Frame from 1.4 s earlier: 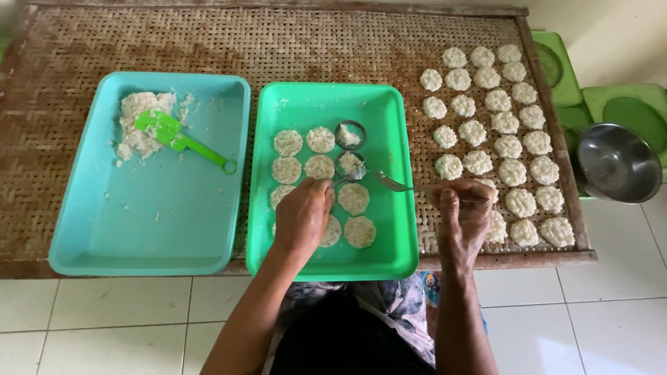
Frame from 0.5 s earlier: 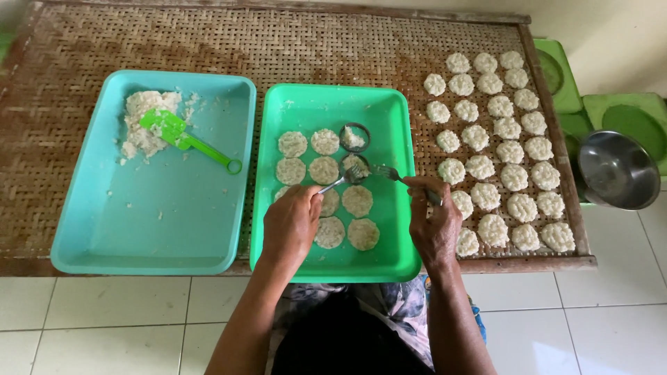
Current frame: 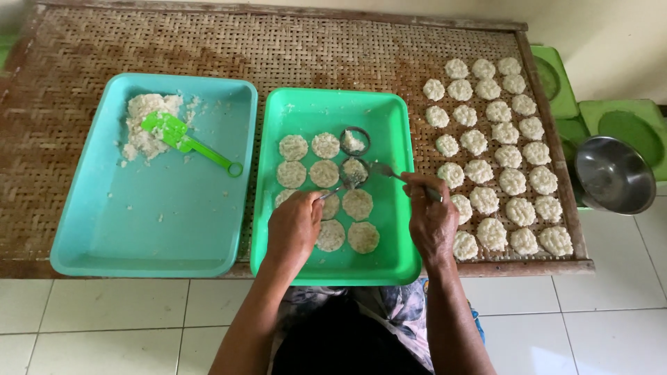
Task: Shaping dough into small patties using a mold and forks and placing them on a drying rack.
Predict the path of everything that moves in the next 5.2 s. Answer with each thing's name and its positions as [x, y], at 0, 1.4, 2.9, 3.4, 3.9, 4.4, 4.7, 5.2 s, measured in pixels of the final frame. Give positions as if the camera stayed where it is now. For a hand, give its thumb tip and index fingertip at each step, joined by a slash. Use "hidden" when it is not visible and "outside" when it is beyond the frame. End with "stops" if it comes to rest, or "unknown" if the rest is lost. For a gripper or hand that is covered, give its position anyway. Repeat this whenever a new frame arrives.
metal fork: [404, 179] [387, 170] [394, 174] [389, 181] [382, 176] [378, 175] [379, 173] [384, 172]
small metal spoon: [324, 196] [317, 185] stops
left hand: [322, 203]/[322, 198] [315, 192]/[314, 188] [315, 197]/[315, 193] [308, 197]/[308, 193] stops
right hand: [416, 186]/[408, 181] [398, 180]/[389, 180] [403, 180]/[394, 181] [404, 176]/[397, 174] [390, 171]/[387, 167] [384, 169]/[383, 167] [392, 165]/[388, 163] [404, 169]/[396, 167]

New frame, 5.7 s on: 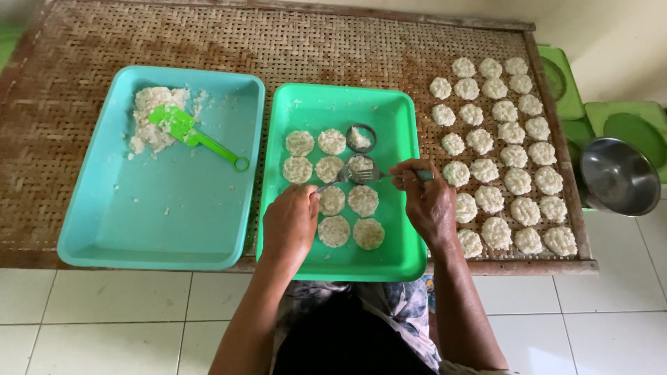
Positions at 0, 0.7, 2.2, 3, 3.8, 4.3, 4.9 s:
metal fork: [391, 176] [399, 166] [394, 167] [389, 174] [387, 161] [398, 157] [397, 128]
small metal spoon: [321, 187] [325, 191] [323, 191] [313, 187] [314, 187] [323, 184] [327, 153]
left hand: [316, 198]/[315, 193] [320, 200]/[319, 195] [317, 201]/[317, 197] [308, 196]/[308, 192] [308, 197]/[309, 193] [319, 189]/[319, 186] [323, 160]/[321, 161]
right hand: [407, 172]/[396, 171] [416, 163]/[406, 162] [411, 166]/[402, 164] [403, 169]/[392, 168] [401, 155]/[392, 155] [419, 147]/[409, 146] [417, 122]/[408, 119]

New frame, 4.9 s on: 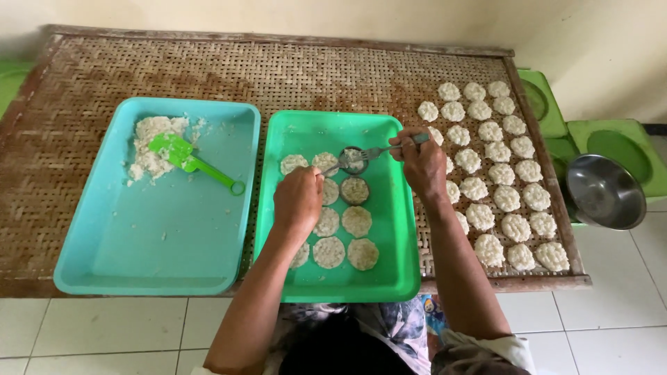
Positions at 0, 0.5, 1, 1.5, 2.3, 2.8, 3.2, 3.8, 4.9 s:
right hand: [408, 142]/[400, 139] [402, 143]/[394, 140] [400, 139]/[393, 138] [396, 138]/[389, 138] [397, 141]/[388, 141] [398, 140]/[390, 140] [408, 137]/[400, 137] [400, 139]/[391, 136] [385, 138]/[379, 135]

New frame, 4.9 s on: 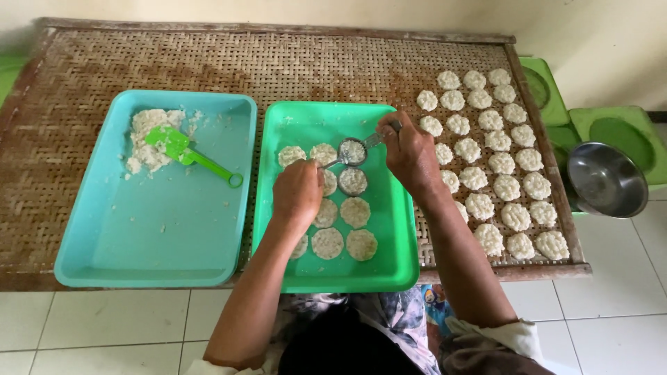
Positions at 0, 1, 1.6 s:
small metal spoon: [324, 167] [319, 166] [309, 163]
left hand: [319, 175]/[317, 179] [315, 173]/[311, 178] [298, 174]/[299, 183]

